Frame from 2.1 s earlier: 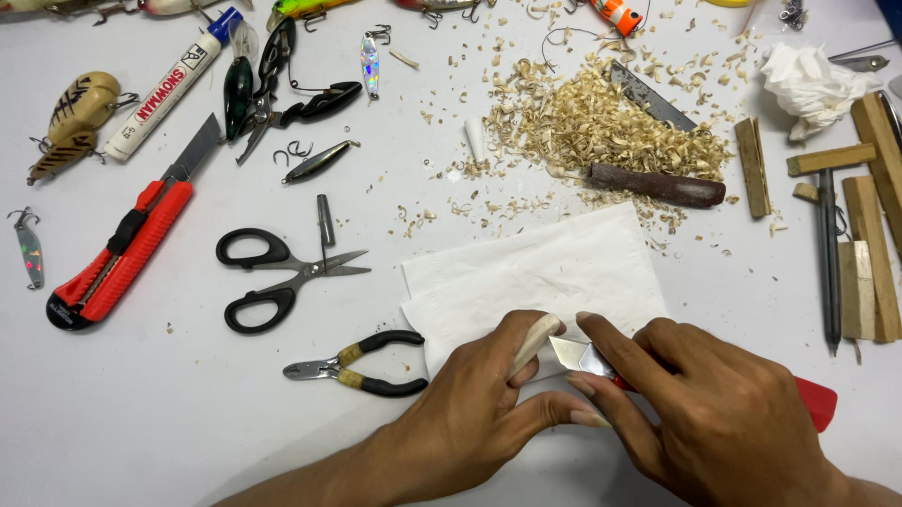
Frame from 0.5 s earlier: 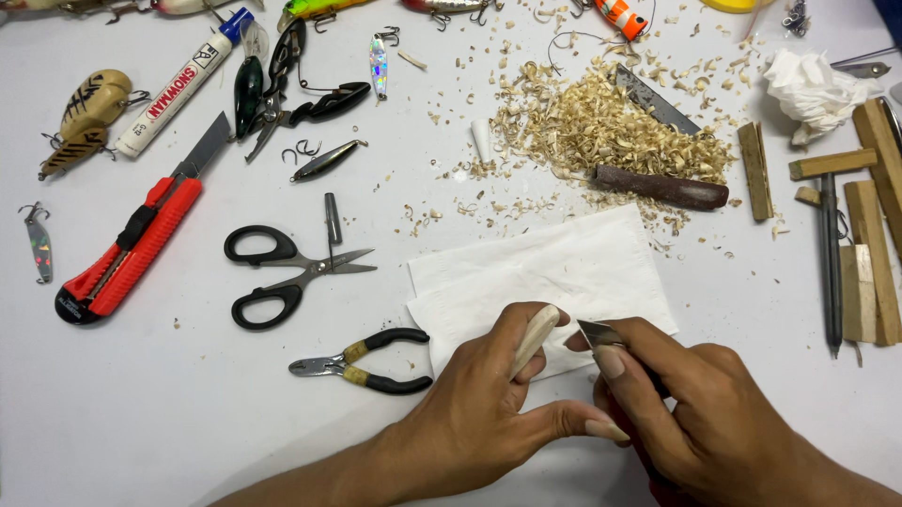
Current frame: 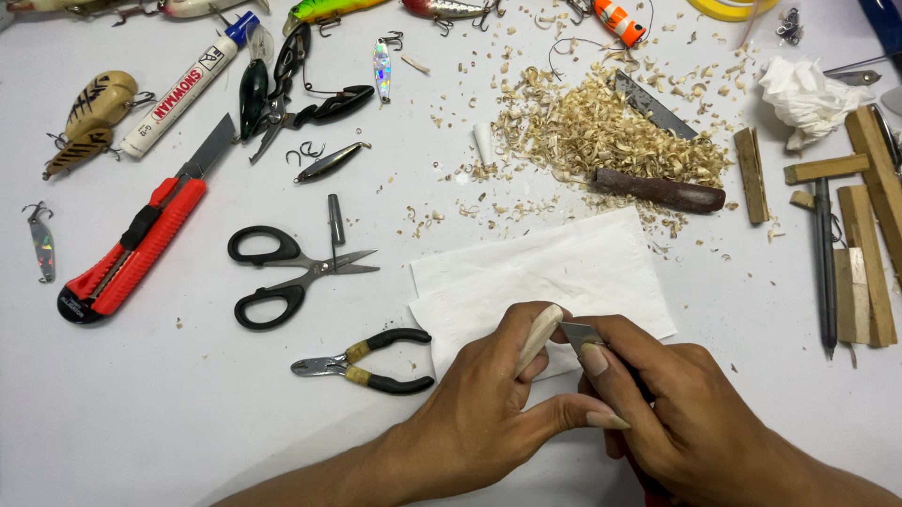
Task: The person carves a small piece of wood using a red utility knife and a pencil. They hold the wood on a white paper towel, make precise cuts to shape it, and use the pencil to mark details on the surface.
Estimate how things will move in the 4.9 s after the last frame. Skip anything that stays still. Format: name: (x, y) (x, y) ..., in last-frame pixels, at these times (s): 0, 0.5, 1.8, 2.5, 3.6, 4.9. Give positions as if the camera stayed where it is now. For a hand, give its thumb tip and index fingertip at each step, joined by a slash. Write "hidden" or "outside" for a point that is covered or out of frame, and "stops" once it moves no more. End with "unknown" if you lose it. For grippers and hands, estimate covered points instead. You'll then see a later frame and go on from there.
left hand: (606, 412)/(565, 336) (605, 404)/(569, 339) (600, 402)/(575, 341) (609, 415)/(576, 339) (621, 437)/(586, 343) (630, 427)/(586, 328)
right hand: (590, 358)/(556, 347) (588, 353)/(557, 356) (583, 357)/(550, 345) (584, 359)/(549, 352) (589, 359)/(554, 344) (588, 358)/(545, 332)

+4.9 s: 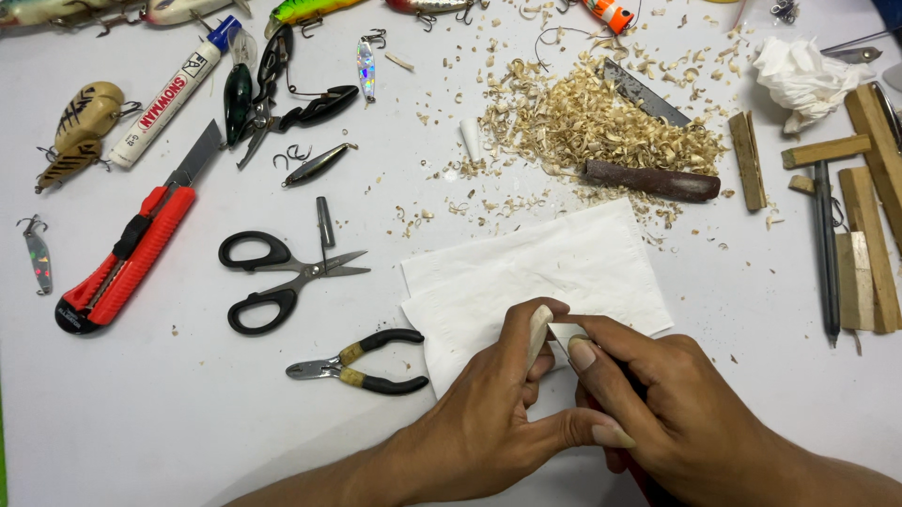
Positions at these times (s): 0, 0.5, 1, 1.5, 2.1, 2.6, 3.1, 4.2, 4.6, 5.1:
small pale carved wood piece: (537, 334) (539, 336) (539, 339) (524, 324) (527, 333) (511, 301) (508, 302) (514, 308) stops
red utility knife with round black knob: (627, 430) (628, 446) (630, 451) (641, 441) (679, 317) (610, 297) (611, 296) (684, 326) (644, 268) (719, 304)
left hand: (618, 425)/(576, 324) (621, 425)/(580, 332) (619, 425)/(582, 330) (618, 430)/(553, 330) (544, 342)/(543, 341) (510, 303)/(501, 294) (476, 300)/(508, 288) (553, 349)/(540, 316) (519, 298)/(523, 294) (551, 331)/(556, 316)
right hand: (578, 355)/(536, 329) (576, 355)/(536, 352) (572, 358)/(524, 343) (592, 357)/(529, 352) (657, 315)/(612, 284) (615, 311)/(582, 253) (603, 315)/(571, 253) (605, 330)/(548, 286) (621, 379)/(699, 370) (589, 324)/(573, 297)

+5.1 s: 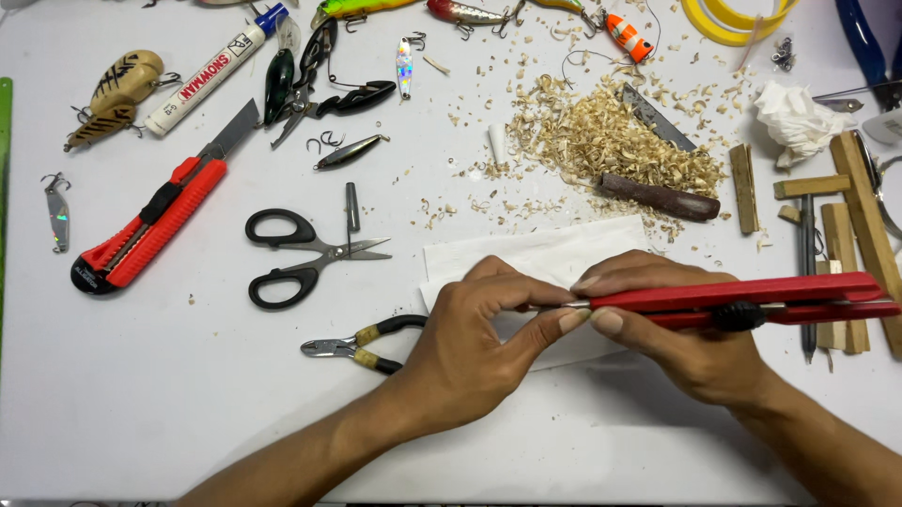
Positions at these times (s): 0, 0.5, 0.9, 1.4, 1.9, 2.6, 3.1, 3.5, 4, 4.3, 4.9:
red utility knife with round black knob: (726, 301) (712, 261) (703, 268) (702, 274) (702, 284) (706, 306) (702, 319) (702, 317) (702, 318) (705, 319) (713, 336)
left hand: (574, 316)/(577, 304) (508, 304)/(511, 297) (508, 307)/(519, 292) (508, 305)/(520, 292) (509, 305)/(519, 292) (504, 299)/(516, 295) (501, 297)/(515, 295) (502, 299)/(515, 294) (495, 297)/(515, 295) (492, 296)/(512, 296) (493, 296)/(505, 300)
right hand: (602, 317)/(588, 292) (602, 276)/(591, 258) (591, 281)/(580, 276) (588, 288)/(575, 282) (590, 292)/(580, 288) (588, 300)/(582, 293) (585, 305)/(578, 296) (587, 303)/(581, 297) (589, 304)/(582, 297) (592, 304)/(585, 300) (595, 310)/(590, 308)

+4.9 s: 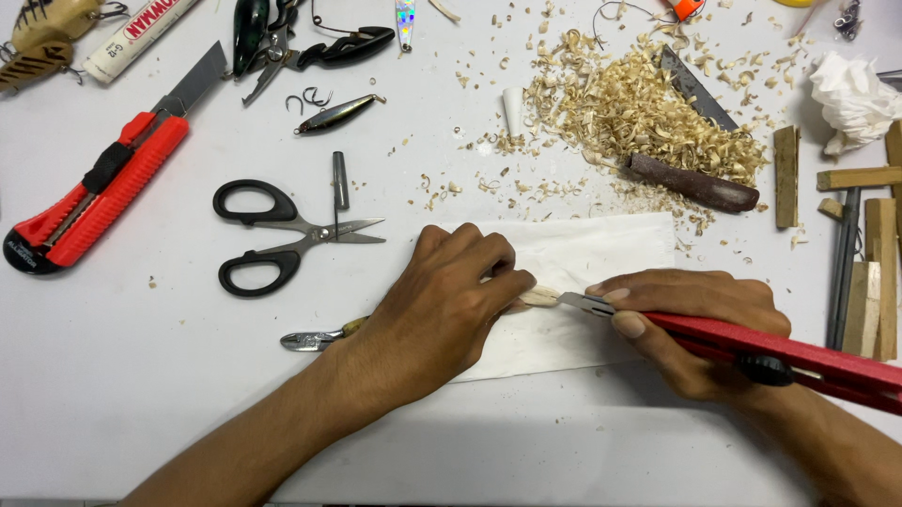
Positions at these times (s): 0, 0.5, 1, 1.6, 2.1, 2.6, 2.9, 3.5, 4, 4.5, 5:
red utility knife with round black knob: (758, 352) (743, 350) (738, 354) (737, 365) (738, 371) (736, 376) (736, 376) (755, 362) (741, 357) (740, 356) (734, 369)
left hand: (503, 289)/(516, 294) (518, 299)/(511, 296) (518, 301)/(514, 294) (514, 298)/(513, 294) (513, 294)/(511, 295) (517, 294)/(513, 295) (514, 292)/(510, 298) (448, 291)/(514, 295) (453, 279)/(505, 294) stops
right hand: (619, 312)/(613, 308) (611, 303)/(607, 297) (606, 306)/(601, 300) (608, 310)/(603, 308) (609, 313)/(604, 310) (610, 314)/(604, 309) (610, 315)/(604, 310) (618, 322)/(609, 312) (601, 331)/(598, 322) (601, 335)/(597, 325) (595, 334)/(590, 325)

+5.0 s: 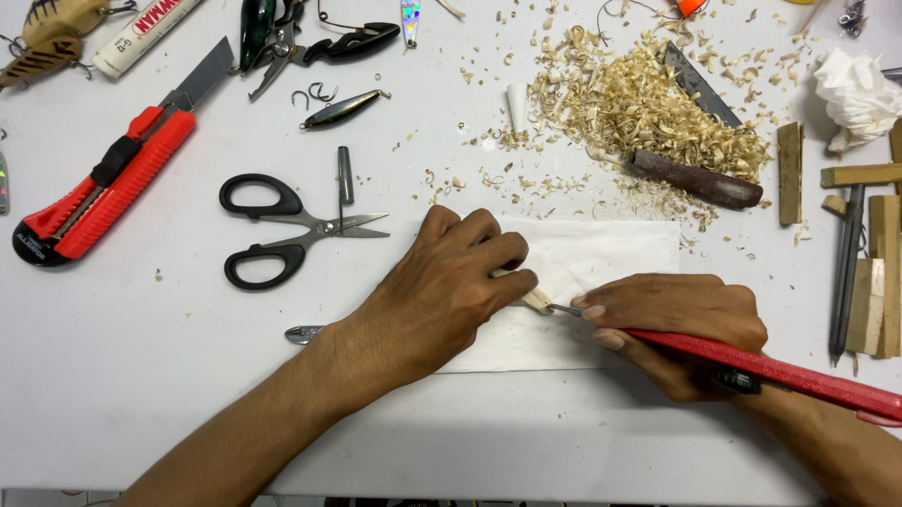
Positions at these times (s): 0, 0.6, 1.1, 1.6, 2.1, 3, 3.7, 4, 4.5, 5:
red utility knife with round black knob: (737, 362) (740, 364) (741, 361) (754, 345) (745, 344) (759, 348) (737, 367) stops
left hand: (456, 276)/(511, 288) (457, 275)/(507, 289) (462, 275)/(512, 286) (502, 281)/(510, 294) (509, 284)/(509, 293) (517, 285)/(516, 291) (524, 291)/(509, 293) stops
right hand: (598, 328)/(593, 319) (601, 334)/(594, 319) (602, 331)/(597, 316) (620, 304)/(613, 295) (613, 307)/(605, 295) (624, 311)/(615, 296) (609, 324)/(604, 298) (607, 319)/(602, 297) stops

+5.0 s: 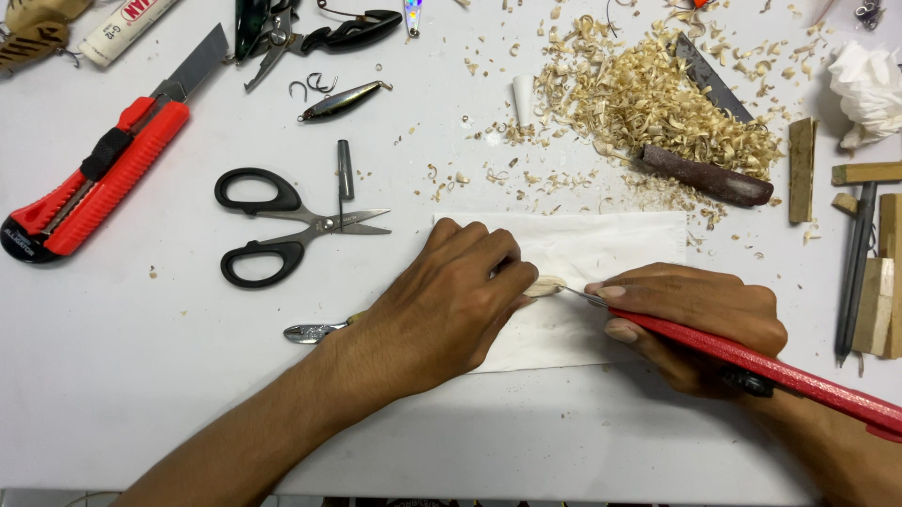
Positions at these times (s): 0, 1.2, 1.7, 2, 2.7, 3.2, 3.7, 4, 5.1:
red utility knife with round black knob: (747, 365) (689, 423) (717, 413) (750, 374) (742, 371) (741, 378) (726, 403) (684, 432) (805, 270)
flat white paper towel: (560, 301) (560, 301) (560, 301) (560, 301) (560, 301) (560, 301) (560, 301) (560, 301) (589, 267)
left hand: (526, 291)/(514, 293) (526, 290)/(511, 294) (527, 291)/(511, 293) (525, 291)/(510, 296) (527, 291)/(512, 296) (522, 286)/(508, 296) (500, 284)/(511, 295) (509, 289)/(511, 296) (528, 281)/(521, 285)
right hand: (613, 317)/(611, 298) (592, 352)/(574, 329) (602, 349)/(601, 315) (617, 322)/(611, 301) (605, 322)/(602, 299) (608, 323)/(604, 305) (592, 342)/(594, 315) (587, 357)/(577, 331) (714, 213)/(698, 205)

